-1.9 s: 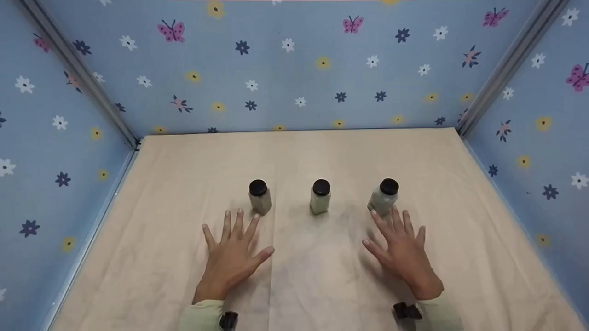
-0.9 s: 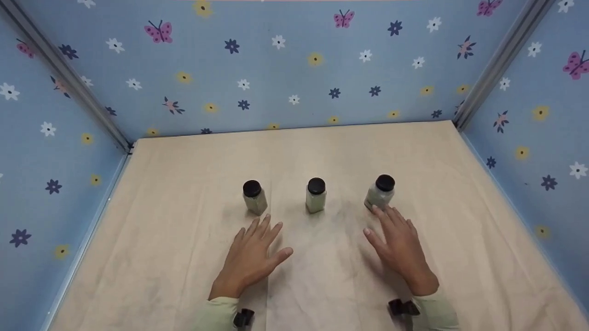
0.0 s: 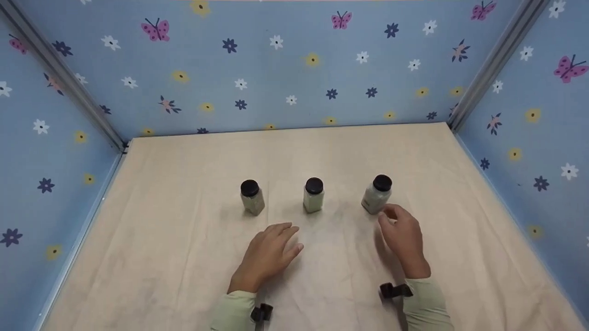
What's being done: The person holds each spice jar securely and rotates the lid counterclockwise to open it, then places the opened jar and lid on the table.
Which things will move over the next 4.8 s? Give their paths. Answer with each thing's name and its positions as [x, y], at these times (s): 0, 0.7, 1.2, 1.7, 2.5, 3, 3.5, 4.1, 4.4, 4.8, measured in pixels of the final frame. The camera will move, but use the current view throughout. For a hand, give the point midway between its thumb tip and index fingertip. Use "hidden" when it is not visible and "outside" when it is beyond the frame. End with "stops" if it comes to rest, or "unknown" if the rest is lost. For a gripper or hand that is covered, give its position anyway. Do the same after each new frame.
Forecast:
left hand: [294, 233] [303, 227] [319, 222] [332, 215] [345, 205] [351, 200] [357, 188] [364, 181] [364, 180] [369, 176]
right hand: [376, 205] [381, 195] stops

